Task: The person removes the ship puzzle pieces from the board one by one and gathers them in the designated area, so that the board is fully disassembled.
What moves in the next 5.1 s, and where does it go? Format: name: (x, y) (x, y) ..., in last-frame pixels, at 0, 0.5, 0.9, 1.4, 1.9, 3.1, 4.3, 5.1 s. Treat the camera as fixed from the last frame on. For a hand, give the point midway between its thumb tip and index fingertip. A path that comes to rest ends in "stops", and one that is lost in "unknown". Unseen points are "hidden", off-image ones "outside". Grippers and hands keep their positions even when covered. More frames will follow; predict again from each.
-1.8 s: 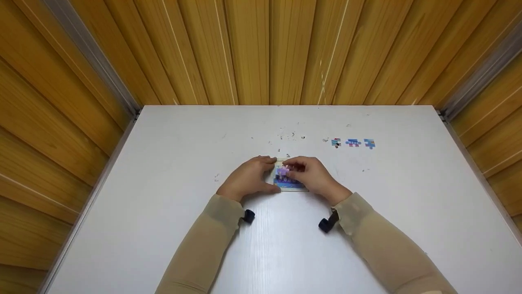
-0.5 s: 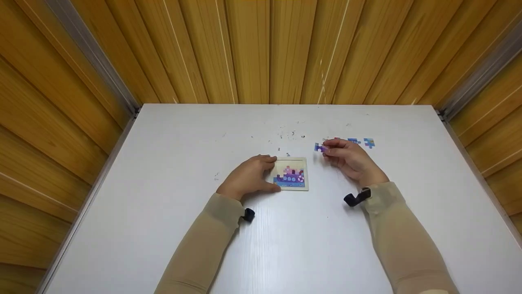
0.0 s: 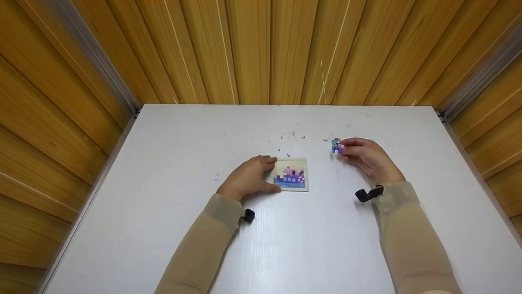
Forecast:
right hand: (343, 150) (344, 155) (345, 155) (345, 152) (330, 148) (290, 176) stops

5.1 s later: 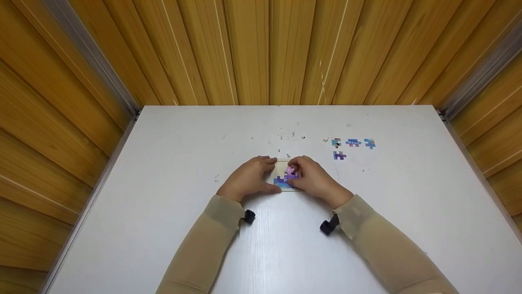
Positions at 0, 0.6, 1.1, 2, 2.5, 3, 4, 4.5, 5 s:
pink and purple cross-shaped puzzle piece: (291, 173) (291, 173) (292, 169) (332, 157) (347, 150) (354, 151) (357, 155) stops
right hand: (292, 176) (292, 177) (294, 174) (333, 160) (351, 152) (359, 155) (362, 160) (359, 160) (330, 158)

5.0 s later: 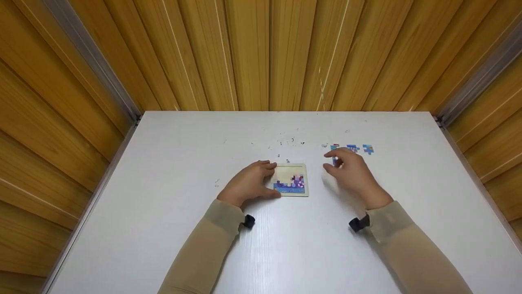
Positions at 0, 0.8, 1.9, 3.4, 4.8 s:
magenta and white puzzle piece: (299, 179) (298, 179) (298, 180) (298, 181) (313, 171)
right hand: (329, 163) (303, 184) (301, 183) (300, 184) (318, 174)

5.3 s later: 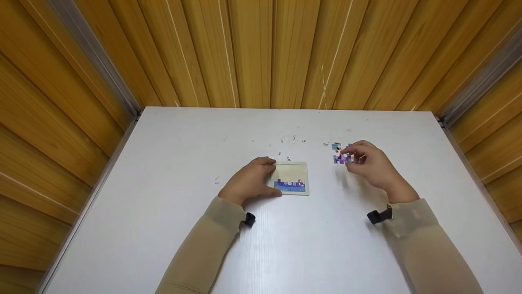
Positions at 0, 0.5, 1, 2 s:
magenta and white puzzle piece: (347, 158) (367, 158) (371, 160) (373, 161)
right hand: (348, 162) (370, 161) (376, 165) (381, 164)

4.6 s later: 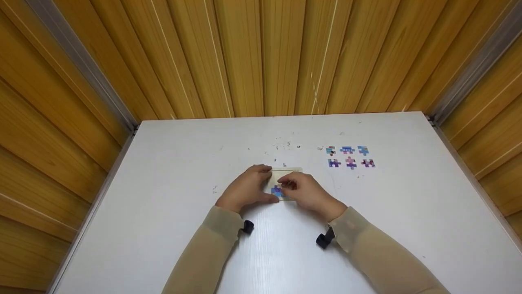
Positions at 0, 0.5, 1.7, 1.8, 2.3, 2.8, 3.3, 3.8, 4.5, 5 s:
blue corner puzzle piece: (277, 192) (277, 191) (277, 191) (277, 191) (278, 190) (280, 189) (285, 188) (313, 175) (327, 170) (332, 171)
right hand: (284, 189) (282, 192) (281, 194) (282, 193) (281, 193) (283, 192) (290, 189) (317, 180) (335, 175) (340, 178)

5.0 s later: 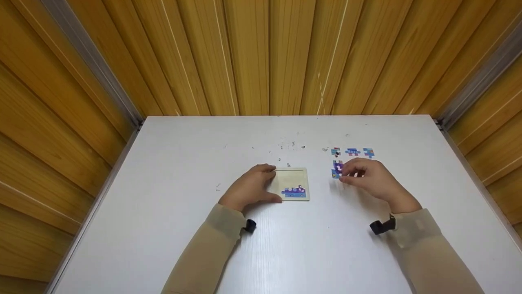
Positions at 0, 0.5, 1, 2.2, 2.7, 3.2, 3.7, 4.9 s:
right hand: (345, 180) (347, 187) (349, 189) (344, 185) (324, 172) (312, 164) (302, 177) (294, 197)

